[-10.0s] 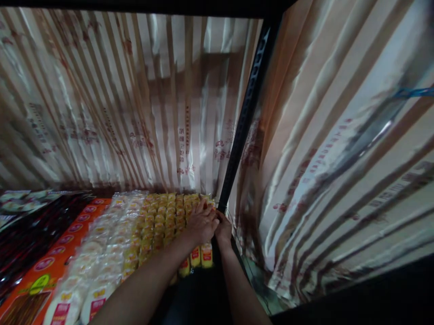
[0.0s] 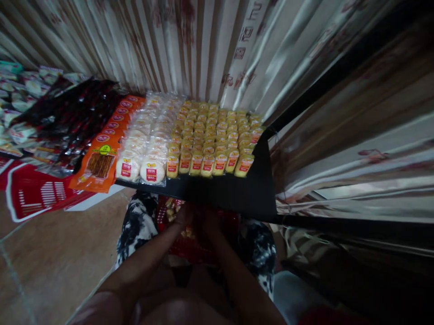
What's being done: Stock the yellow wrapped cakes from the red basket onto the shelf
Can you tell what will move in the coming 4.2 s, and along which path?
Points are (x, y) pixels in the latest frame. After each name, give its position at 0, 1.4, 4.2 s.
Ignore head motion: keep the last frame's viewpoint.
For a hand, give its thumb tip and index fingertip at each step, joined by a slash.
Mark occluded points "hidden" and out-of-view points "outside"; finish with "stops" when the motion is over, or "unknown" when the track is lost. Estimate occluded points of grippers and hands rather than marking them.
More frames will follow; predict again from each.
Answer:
yellow wrapped cake: hidden (236, 201) (255, 145)
left hand: (197, 207)/(196, 204) (234, 218)/(230, 214) (273, 212)/(274, 195)
right hand: (204, 214)/(200, 211) (246, 225)/(244, 214) (270, 158)/(265, 153)

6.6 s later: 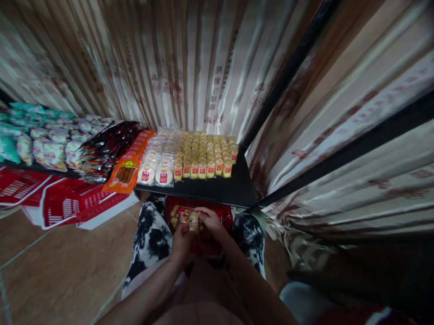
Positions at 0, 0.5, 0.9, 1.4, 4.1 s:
yellow wrapped cake: (194, 222) (197, 215) (198, 215) (211, 194) (239, 160)
left hand: (196, 230)/(191, 225) (191, 223)/(192, 215) (189, 221)/(193, 214) (199, 200)/(203, 196) (245, 185)/(247, 182)
right hand: (198, 214)/(193, 212) (204, 208)/(199, 201) (206, 207)/(200, 204) (219, 197)/(214, 199) unknown

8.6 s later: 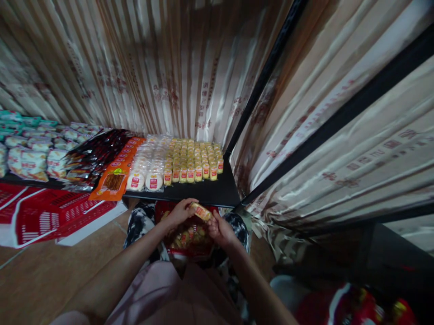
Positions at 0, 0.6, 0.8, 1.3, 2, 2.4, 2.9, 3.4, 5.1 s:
yellow wrapped cake: (201, 212) (207, 207) (211, 205) (213, 197) (225, 174) (223, 170) stops
left hand: (196, 210)/(198, 203) (205, 213)/(202, 211) (212, 212)/(209, 210) (219, 204)/(214, 204) (223, 189)/(226, 179) (223, 186)/(226, 175) (221, 187)/(224, 175) (219, 190)/(225, 178) unknown
right hand: (211, 210)/(212, 220) (217, 195)/(214, 197) (219, 190)/(216, 192) (217, 200)/(218, 197) (227, 179)/(227, 176) (226, 173)/(226, 172) stops

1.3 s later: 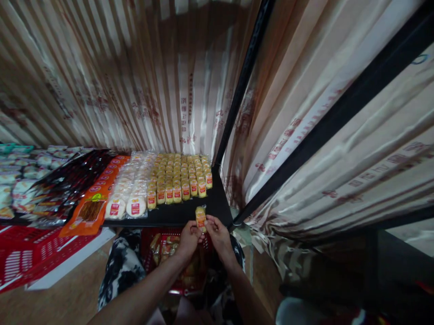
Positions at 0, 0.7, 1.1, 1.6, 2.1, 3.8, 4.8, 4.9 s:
yellow wrapped cake: (201, 218) (213, 189) (211, 184) stops
left hand: (206, 227)/(201, 226) (210, 208)/(213, 196) (210, 203)/(213, 190) (209, 205)/(212, 191) (207, 208)/(213, 194) unknown
right hand: (204, 223)/(206, 218) (215, 195)/(215, 191) (214, 188)/(214, 187) (212, 190)/(214, 184) (213, 190)/(217, 184) unknown

